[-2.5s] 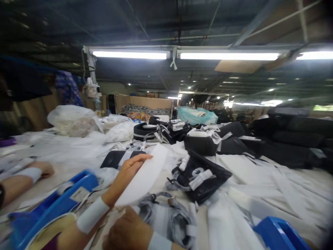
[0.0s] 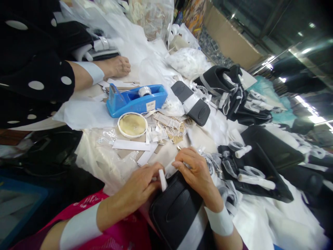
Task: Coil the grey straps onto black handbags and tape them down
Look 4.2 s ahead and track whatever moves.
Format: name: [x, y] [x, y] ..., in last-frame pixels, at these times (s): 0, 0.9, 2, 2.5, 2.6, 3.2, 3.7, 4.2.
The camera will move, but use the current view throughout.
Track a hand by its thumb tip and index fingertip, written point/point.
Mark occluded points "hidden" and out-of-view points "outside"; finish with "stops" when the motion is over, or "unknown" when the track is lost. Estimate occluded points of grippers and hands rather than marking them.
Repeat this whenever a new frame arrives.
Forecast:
black handbag with white band and grey straps: [183, 212] [188, 216] [198, 220] [197, 220] [199, 220] [199, 222] [205, 234] [206, 229]
left hand: [160, 181]/[163, 181] [170, 204]/[172, 183] [189, 184]/[179, 159] [190, 182]/[181, 164] [193, 185]/[184, 168] [189, 182]/[182, 169] [194, 191]/[187, 172] [193, 195]/[182, 162]
right hand: [174, 160]/[178, 169] [168, 168]/[169, 168] outside/[250, 237] [247, 241]/[228, 238] [248, 237]/[229, 237] outside/[241, 246] outside outside/[248, 235]

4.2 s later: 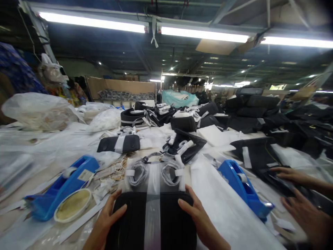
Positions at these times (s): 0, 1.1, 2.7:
black handbag with white band and grey straps: [153, 210] [121, 174] [119, 136]
left hand: [128, 201]/[123, 190] [117, 188]/[112, 177] [109, 131]/[107, 132]

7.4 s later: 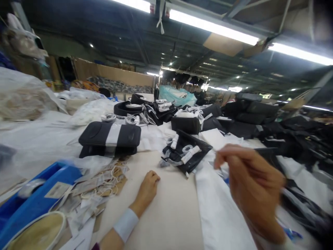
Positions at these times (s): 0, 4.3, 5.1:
left hand: [156, 182]/[161, 183] [153, 189]/[160, 184] [153, 189]/[160, 184]
right hand: [217, 156]/[211, 153] [185, 158]/[184, 155] [186, 166]/[185, 158]

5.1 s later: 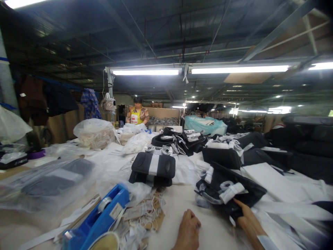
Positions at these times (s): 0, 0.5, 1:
right hand: [232, 210]/[230, 199] [230, 205]/[227, 198] [228, 189]/[226, 192]

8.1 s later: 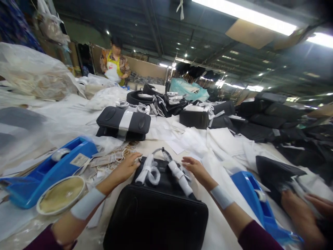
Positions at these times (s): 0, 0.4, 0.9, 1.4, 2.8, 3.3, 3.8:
black handbag with grey straps: [158, 208] [160, 198] [159, 190] [158, 195] [160, 174] [153, 198] [153, 198]
left hand: [141, 162]/[144, 157] [147, 167]/[151, 160] [150, 169]/[151, 164] [151, 167]/[150, 166] unknown
right hand: [185, 164]/[182, 159] [177, 166]/[172, 163] [175, 171]/[171, 166] [175, 172]/[172, 168] [166, 151]/[166, 151] [192, 162]/[185, 161] [203, 194]/[194, 186]

